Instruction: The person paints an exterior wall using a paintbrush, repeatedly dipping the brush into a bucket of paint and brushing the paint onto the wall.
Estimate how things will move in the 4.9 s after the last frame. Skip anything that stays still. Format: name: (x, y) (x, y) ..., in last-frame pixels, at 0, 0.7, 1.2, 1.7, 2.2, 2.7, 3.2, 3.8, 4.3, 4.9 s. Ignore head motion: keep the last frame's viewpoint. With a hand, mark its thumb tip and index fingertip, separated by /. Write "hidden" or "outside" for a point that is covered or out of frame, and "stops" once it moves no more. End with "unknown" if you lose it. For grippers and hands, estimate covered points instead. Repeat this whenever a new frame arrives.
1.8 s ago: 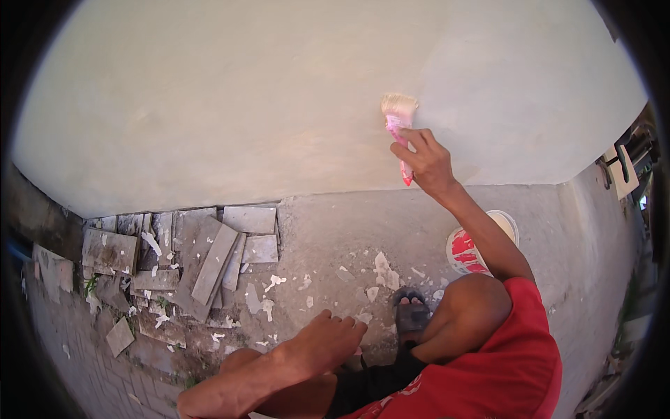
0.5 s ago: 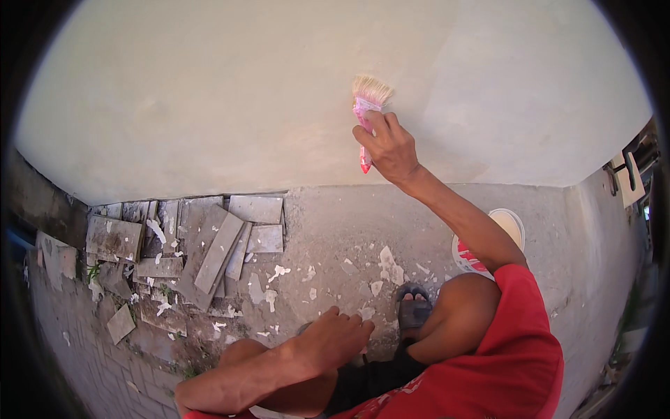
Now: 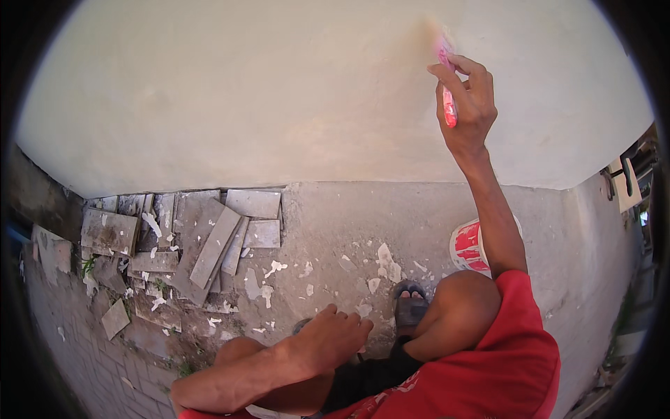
pink-handled paintbrush: (446, 69) (421, 83) (461, 54) (446, 186) (517, 234) (511, 243) (517, 251) (537, 184) outside hidden
left hand: (361, 349)/(358, 331) (358, 346)/(359, 330) (358, 348)/(357, 329) (361, 358)/(360, 340) (350, 345)/(353, 320) (353, 329)/(351, 309) (352, 328)/(346, 307) (353, 322)/(367, 303) (373, 306)/(381, 293) (367, 300)/(363, 281)
right hand: (445, 80)/(437, 71) (430, 100)/(416, 89) (468, 64)/(455, 53) (449, 190)/(445, 179) (519, 232)/(519, 233) (510, 243)/(511, 245) (518, 250)/(517, 248) (549, 194)/(544, 187) outside unknown

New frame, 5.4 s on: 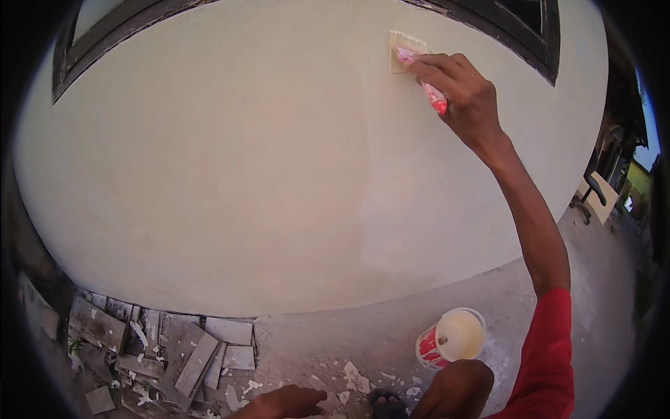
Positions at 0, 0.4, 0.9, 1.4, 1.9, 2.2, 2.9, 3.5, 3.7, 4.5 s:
pink-handled paintbrush: (417, 68) (411, 25) (397, 40) (361, 111) (398, 67) (470, 30) (472, 48) (449, 87) (519, 113) (443, 67)
left hand: (327, 412)/(322, 399) (323, 416)/(319, 403) (319, 416)/(318, 403) (314, 416)/(314, 401) (317, 414)/(318, 400) (316, 413)/(312, 400) (310, 415)/(310, 397) (311, 411)/(305, 399) (307, 413)/(304, 399) (313, 412)/(309, 398)
right hand: (427, 82)/(414, 69) (418, 32)/(406, 11) (398, 40)/(394, 32) (361, 115)/(369, 111) (394, 77)/(397, 64) (474, 25)/(472, 23) (473, 46)/(469, 42) (447, 87)/(446, 80) (520, 114)/(521, 108) (446, 76)/(441, 63)

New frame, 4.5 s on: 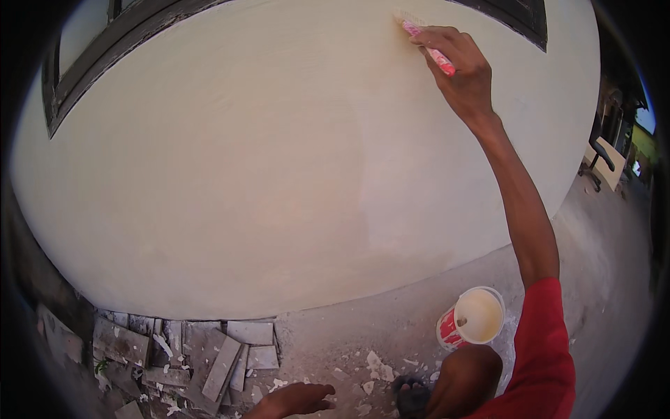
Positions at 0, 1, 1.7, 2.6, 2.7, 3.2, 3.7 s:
pink-handled paintbrush: (423, 43) (364, 179) (342, 94) (385, 64) (391, 61) (422, 27) (442, 260)
right hand: (429, 52)/(421, 40) (376, 185)/(368, 179) (351, 100)/(346, 94) outside (406, 75)/(393, 68) (399, 47)/(396, 36) (445, 266)/(442, 256)

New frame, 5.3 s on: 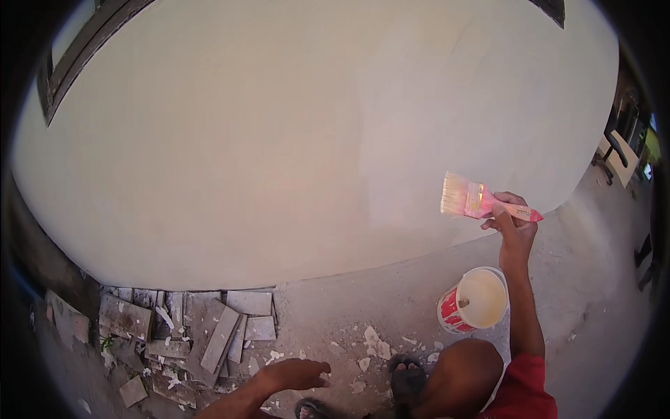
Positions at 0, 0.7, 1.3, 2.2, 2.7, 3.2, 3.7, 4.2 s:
pink-handled paintbrush: (488, 203) (411, 100) (406, 46) (368, 185) (357, 127) outside (439, 13) (413, 73)
right hand: (497, 206)/(497, 194) (427, 114)/(412, 99) (423, 55)/(402, 42) (387, 184)/(369, 183) (371, 137)/(355, 136) (436, 11)/outside (443, 18)/(440, 14) (420, 77)/(410, 66)

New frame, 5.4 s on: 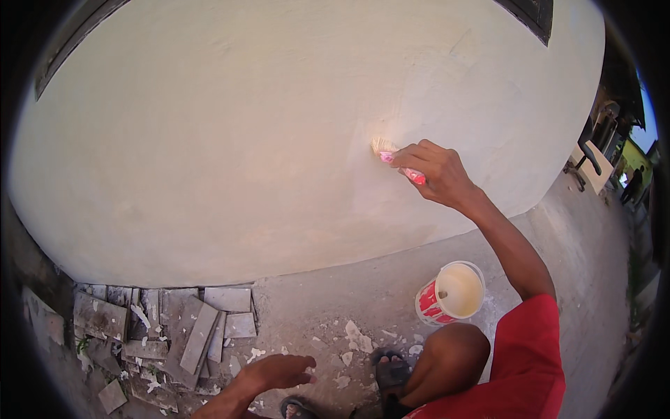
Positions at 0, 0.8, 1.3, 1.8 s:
pink-handled paintbrush: (396, 161) (406, 117) (367, 186) (407, 51)
right hand: (410, 155)/(403, 150) (412, 123)/(405, 113) (385, 182)/(370, 181) (412, 69)/(405, 53)

